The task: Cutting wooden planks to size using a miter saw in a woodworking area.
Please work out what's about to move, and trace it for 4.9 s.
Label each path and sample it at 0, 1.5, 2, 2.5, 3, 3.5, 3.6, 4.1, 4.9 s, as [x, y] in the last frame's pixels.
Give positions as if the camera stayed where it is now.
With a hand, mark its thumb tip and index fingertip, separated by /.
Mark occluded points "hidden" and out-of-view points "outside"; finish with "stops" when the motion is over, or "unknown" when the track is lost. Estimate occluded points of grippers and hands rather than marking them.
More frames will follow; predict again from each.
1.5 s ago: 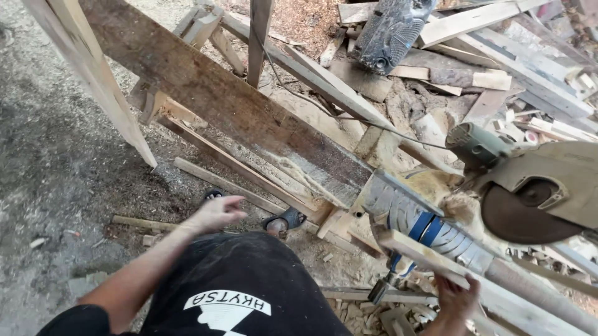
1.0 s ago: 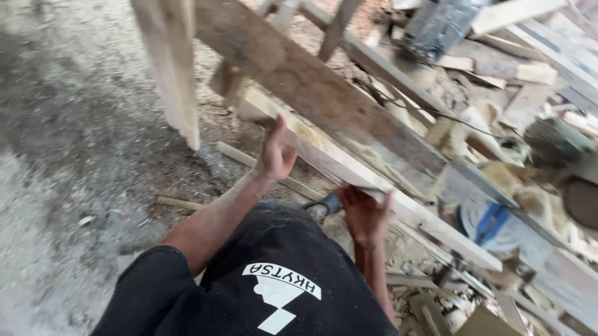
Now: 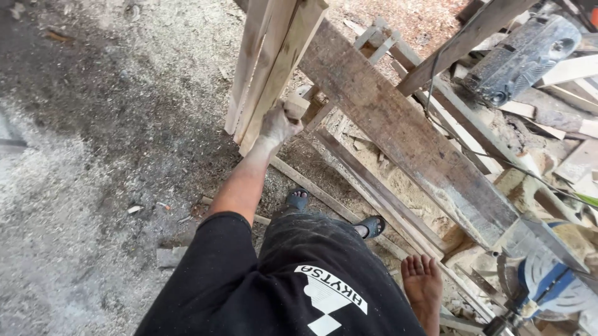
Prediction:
short pale wooden plank: [296, 106] [290, 128] stops
long yellowish wooden plank: [283, 73] [149, 76] [296, 76] [416, 126] [429, 140] [436, 148] [438, 149] [444, 151] [440, 142]
left hand: [302, 116]/[290, 105] [91, 9]/outside unknown
right hand: [433, 257]/[421, 252] [405, 213]/[399, 212] [427, 209]/[421, 197] [536, 297]/[526, 291] [533, 269]/[542, 264] [531, 271]/[543, 267] [532, 270]/[544, 264] [556, 280]/[559, 276] outside

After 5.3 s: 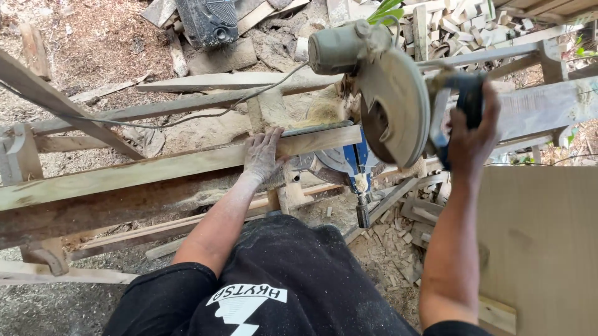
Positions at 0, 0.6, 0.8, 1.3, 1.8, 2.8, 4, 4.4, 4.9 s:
long yellowish wooden plank: [178, 165] [188, 163] [189, 161] [188, 161] [189, 160] [186, 162] [161, 181] [202, 175] [322, 148]
miter saw head with blue handle: [392, 101] [385, 124] [386, 125] [385, 126] [382, 128] [380, 130] [398, 45] stops
left hand: [287, 160]/[280, 127] [287, 160]/[283, 128] [287, 159]/[283, 127] [287, 159]/[283, 128] [287, 160]/[282, 127] [285, 160]/[282, 129] [166, 195]/[158, 166] [210, 188]/[202, 161] [249, 144]/[234, 136]
right hand: [459, 114]/[487, 83] [442, 154]/[470, 145] [440, 154]/[470, 146] [437, 157]/[466, 150] [432, 163]/[461, 157] [423, 169]/[449, 166] [354, 139]/[362, 137] [481, 113]/[488, 116] [357, 171]/[359, 165]

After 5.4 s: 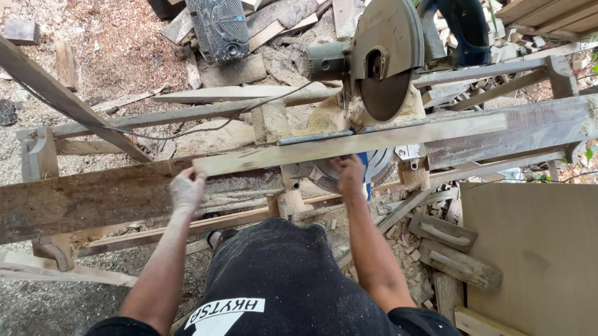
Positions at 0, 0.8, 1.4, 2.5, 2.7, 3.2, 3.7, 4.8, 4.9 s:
long yellowish wooden plank: [353, 145] [458, 125] [466, 120] [481, 117] [476, 122] [482, 118] stops
miter saw head with blue handle: [386, 52] [386, 52] [386, 52] [385, 114] [382, 122] [383, 127] [383, 129] stops
left hand: [203, 171]/[197, 168] [315, 171]/[308, 147] [323, 170]/[319, 144] [326, 172]/[322, 144] stops
right hand: [341, 163]/[340, 149] [364, 161]/[387, 149] [397, 152]/[407, 143] [444, 134]/[469, 111] [438, 151]/[466, 137] [435, 158]/[463, 147] [434, 160]/[460, 151] [432, 165]/[455, 156] [432, 166]/[455, 157]

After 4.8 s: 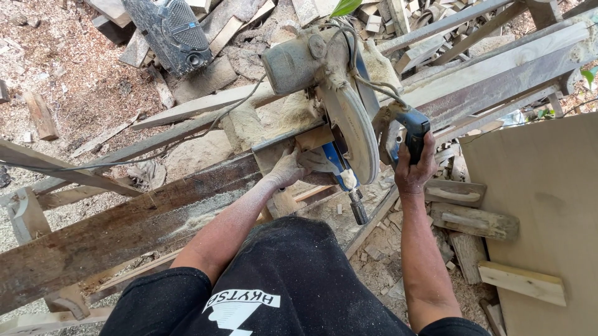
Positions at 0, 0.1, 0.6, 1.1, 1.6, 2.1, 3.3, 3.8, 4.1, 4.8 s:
long yellowish wooden plank: [447, 85] [446, 84] [445, 81] [443, 84] [442, 89] [444, 90] [444, 90] [444, 90] [436, 94] [442, 114]
miter saw head with blue handle: [350, 119] [350, 119] [350, 120] [348, 119] [346, 122] [347, 125] [333, 34] stops
small wooden offcut block: hidden hidden hidden hidden hidden [313, 138] [309, 199] hidden hidden hidden
left hand: [310, 172]/[295, 139] [310, 172]/[295, 138] [310, 172]/[295, 140] [310, 170]/[296, 141] [310, 170]/[296, 142] [311, 170]/[296, 143] [298, 196]/[301, 189] [252, 213]/[250, 203] [237, 237]/[237, 229] [211, 240]/[211, 234]
right hand: [407, 143]/[427, 130] [406, 144]/[427, 131] [405, 146]/[426, 134] [403, 147]/[425, 136] [401, 150]/[422, 139] [395, 158]/[418, 152] [316, 192]/[313, 186] [408, 94]/[407, 107] [357, 120]/[383, 120] [368, 134]/[379, 136]

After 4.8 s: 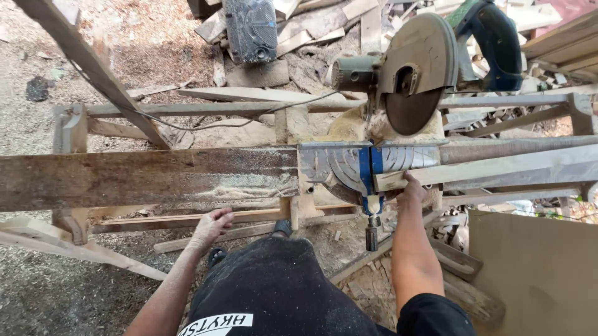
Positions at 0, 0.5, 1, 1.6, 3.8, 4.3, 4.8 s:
long yellowish wooden plank: [495, 167] [315, 217] [130, 318] [71, 305] [75, 259] stops
long tan wooden plank: hidden hidden outside outside hidden [1, 241] [176, 163]
left hand: [232, 213]/[231, 208] [218, 222]/[222, 217] outside [81, 295]/[96, 278] unknown
right hand: [406, 169]/[413, 174] [279, 214]/[272, 213] [248, 238]/[245, 228] [44, 323]/[53, 294] [167, 258]/[176, 253] [252, 201]/[238, 201] [364, 177]/[362, 169]

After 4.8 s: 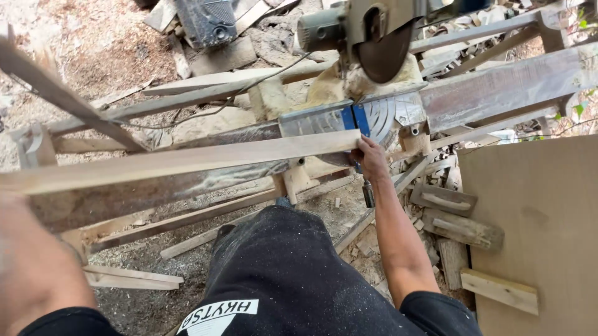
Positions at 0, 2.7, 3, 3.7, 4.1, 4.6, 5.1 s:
long tan wooden plank: [168, 163] [180, 154] [184, 154] [186, 154] [184, 153] [183, 154] [189, 151]
miter saw head with blue handle: [383, 30] [389, 34] [387, 88] [382, 106] [381, 106] [379, 108] [376, 109]
left hand: [90, 144]/[69, 162] [288, 145]/[275, 118] [286, 146]/[276, 109] stops
right hand: [358, 138]/[354, 132] outside [454, 84]/[471, 70] [443, 119]/[462, 111] [443, 123]/[461, 115] [439, 128]/[457, 121] [436, 131]/[453, 126]

